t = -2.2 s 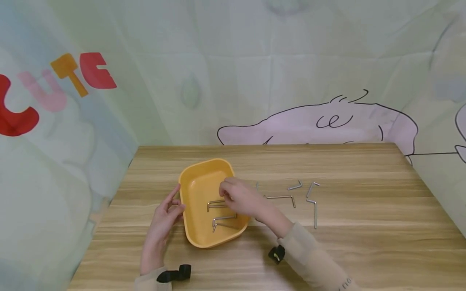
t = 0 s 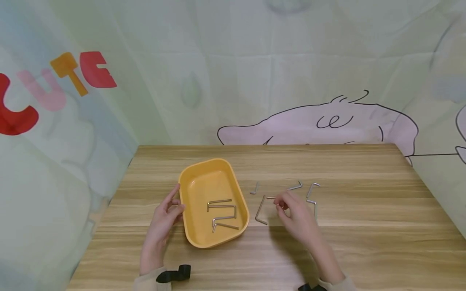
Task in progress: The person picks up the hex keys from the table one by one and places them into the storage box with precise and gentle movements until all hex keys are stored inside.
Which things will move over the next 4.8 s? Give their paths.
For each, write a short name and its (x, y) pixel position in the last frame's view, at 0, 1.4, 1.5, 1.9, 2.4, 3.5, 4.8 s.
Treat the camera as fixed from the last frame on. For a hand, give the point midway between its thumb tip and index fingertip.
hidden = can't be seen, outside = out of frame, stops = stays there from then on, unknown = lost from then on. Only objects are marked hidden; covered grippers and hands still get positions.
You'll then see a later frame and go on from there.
long silver hex key: (315, 211) (315, 211) (315, 211) (316, 212) (316, 212) (314, 212) (295, 206)
right hand: (267, 204) (299, 207) (300, 207) (305, 208) (306, 207) (303, 209) (286, 204)

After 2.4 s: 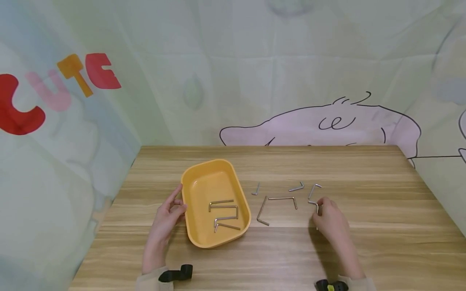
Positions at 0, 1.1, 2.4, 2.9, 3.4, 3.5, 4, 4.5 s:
long silver hex key: (317, 213) (316, 212) (297, 206) (293, 202) (281, 202) (278, 201) (266, 199) (258, 198)
right hand: (307, 208) (305, 210) (288, 205) (281, 201) (270, 200) (268, 200) (256, 199) (246, 200)

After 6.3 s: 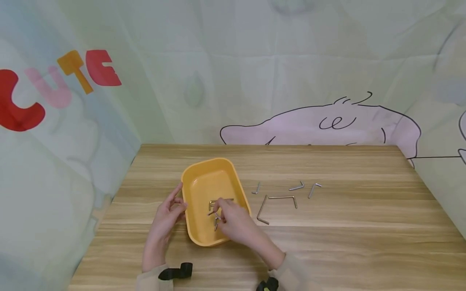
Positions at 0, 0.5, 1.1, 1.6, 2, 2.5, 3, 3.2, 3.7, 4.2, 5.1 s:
long silver hex key: (218, 214) (210, 217) (204, 225) (206, 222) (209, 226) stops
right hand: (210, 215) (204, 219) (201, 225) (200, 222) (200, 217) (207, 208) (216, 206) (219, 205) (228, 206) (236, 206) (256, 205)

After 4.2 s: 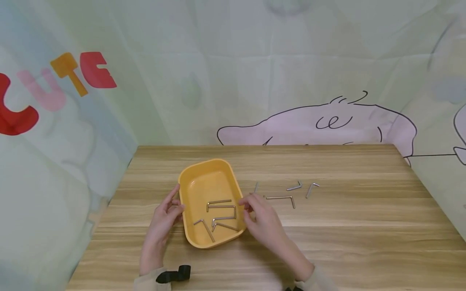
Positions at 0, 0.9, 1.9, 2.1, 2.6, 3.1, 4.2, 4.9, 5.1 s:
right hand: (233, 207) (253, 205) (276, 204) (281, 204) (292, 205) (299, 203) (307, 192) (306, 185) (304, 185)

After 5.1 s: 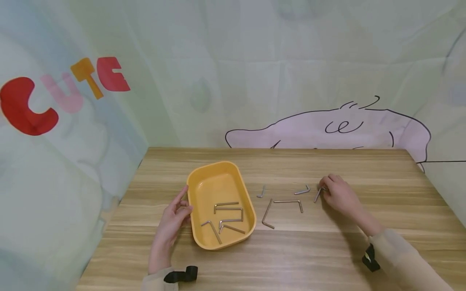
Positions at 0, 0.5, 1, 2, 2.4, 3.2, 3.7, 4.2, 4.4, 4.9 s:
shorter silver hex key: (319, 194) (319, 193) (318, 192) (319, 195) (318, 195) (313, 197) (308, 198) (302, 197) (297, 198) (284, 201)
right hand: (313, 189) (313, 188) (314, 187) (316, 191) (316, 192) (312, 195) (307, 197) (300, 197) (296, 198) (283, 199)

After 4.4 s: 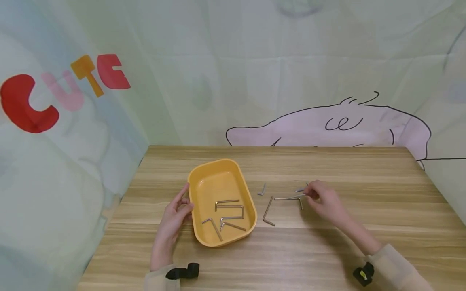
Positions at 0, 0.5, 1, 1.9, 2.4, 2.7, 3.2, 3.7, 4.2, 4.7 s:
shorter silver hex key: (298, 196) (285, 199) (270, 199) (245, 204) (234, 211) (230, 209) (225, 211) stops
right hand: (296, 196) (284, 197) (269, 197) (244, 201) (233, 205) (230, 204) (225, 205) (221, 208) (219, 207) (223, 204)

